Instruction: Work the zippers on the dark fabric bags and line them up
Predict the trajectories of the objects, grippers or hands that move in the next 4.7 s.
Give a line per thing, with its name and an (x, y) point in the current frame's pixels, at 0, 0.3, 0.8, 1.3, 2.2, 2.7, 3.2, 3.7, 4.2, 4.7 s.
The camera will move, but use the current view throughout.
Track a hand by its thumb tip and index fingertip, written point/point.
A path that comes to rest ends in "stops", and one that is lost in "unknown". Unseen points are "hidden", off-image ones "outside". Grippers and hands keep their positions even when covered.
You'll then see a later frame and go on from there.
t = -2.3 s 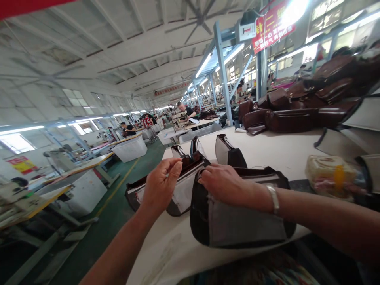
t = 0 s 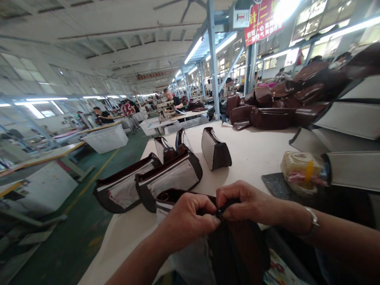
dark fabric bag with gray lining and brown trim: (214, 241) (214, 243) (213, 246) (215, 253) (234, 251) (232, 246) (201, 277) outside (201, 284) (206, 280)
left hand: (218, 224)/(214, 225) (220, 221)/(211, 227) (212, 219)/(213, 231) (212, 211)/(213, 234) (217, 235)/(218, 250) (203, 211)/(200, 227) (204, 267)/(206, 265) (203, 263)/(194, 269) (196, 256)/(193, 261) (196, 260)/(192, 266)
right hand: (223, 219)/(224, 218) (222, 217)/(222, 219) (221, 218)/(220, 216) (228, 224)/(227, 233) (238, 233)/(236, 233) (237, 222)/(223, 208) outside/(208, 235) (212, 268)/(204, 242) (211, 279)/(205, 238) (209, 247)/(207, 241)

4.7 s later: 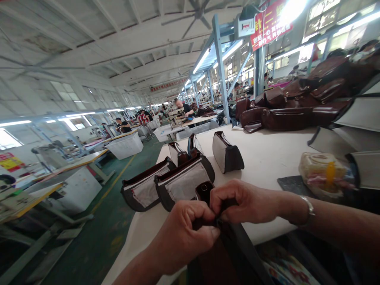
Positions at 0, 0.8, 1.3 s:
left hand: (214, 234)/(211, 239) (210, 224)/(208, 239) (212, 221)/(209, 241)
right hand: (224, 226)/(222, 222) (228, 217)/(222, 219) (227, 221)/(224, 227)

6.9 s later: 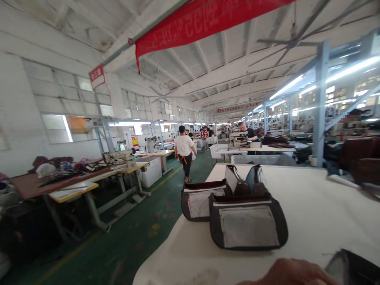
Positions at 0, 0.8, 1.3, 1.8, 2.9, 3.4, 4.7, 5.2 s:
left hand: outside outside outside (314, 282)/outside outside outside outside/(272, 281) (281, 275)/(270, 264)

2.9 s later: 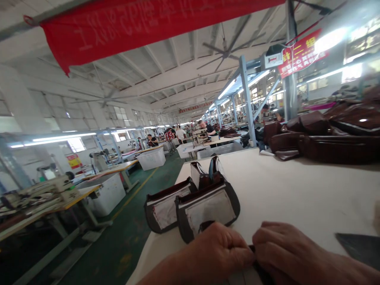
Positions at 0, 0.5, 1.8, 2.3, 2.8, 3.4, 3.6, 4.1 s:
dark fabric bag with gray lining and brown trim: (252, 275) outside hidden hidden (223, 259) outside outside (225, 284)
left hand: (253, 260)/(241, 271) (254, 254)/(245, 269) (228, 279)/(213, 270) (220, 259)/(216, 251) (216, 260)/(215, 255) (217, 254)/(218, 258) (221, 252)/(215, 259) (215, 257)/(214, 260)
right hand: (263, 259)/(259, 271) (266, 257)/(264, 259) unknown

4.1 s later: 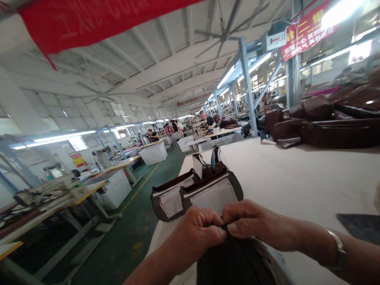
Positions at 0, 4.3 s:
dark fabric bag with gray lining and brown trim: (235, 263) (254, 233)
left hand: (224, 239)/(223, 242) outside/(227, 271)
right hand: (230, 235)/(236, 237) (262, 208)/(266, 217)

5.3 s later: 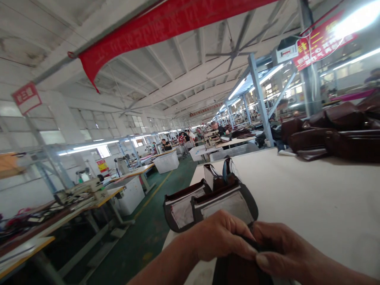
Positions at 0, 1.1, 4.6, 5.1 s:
dark fabric bag with gray lining and brown trim: (246, 268) (253, 284) (258, 256) (260, 256)
left hand: (262, 264)/(259, 254) (254, 251)/(254, 250) (261, 255)/(250, 255) (268, 263)/(257, 254)
right hand: (261, 261)/(263, 263) (261, 254)/(265, 253) unknown

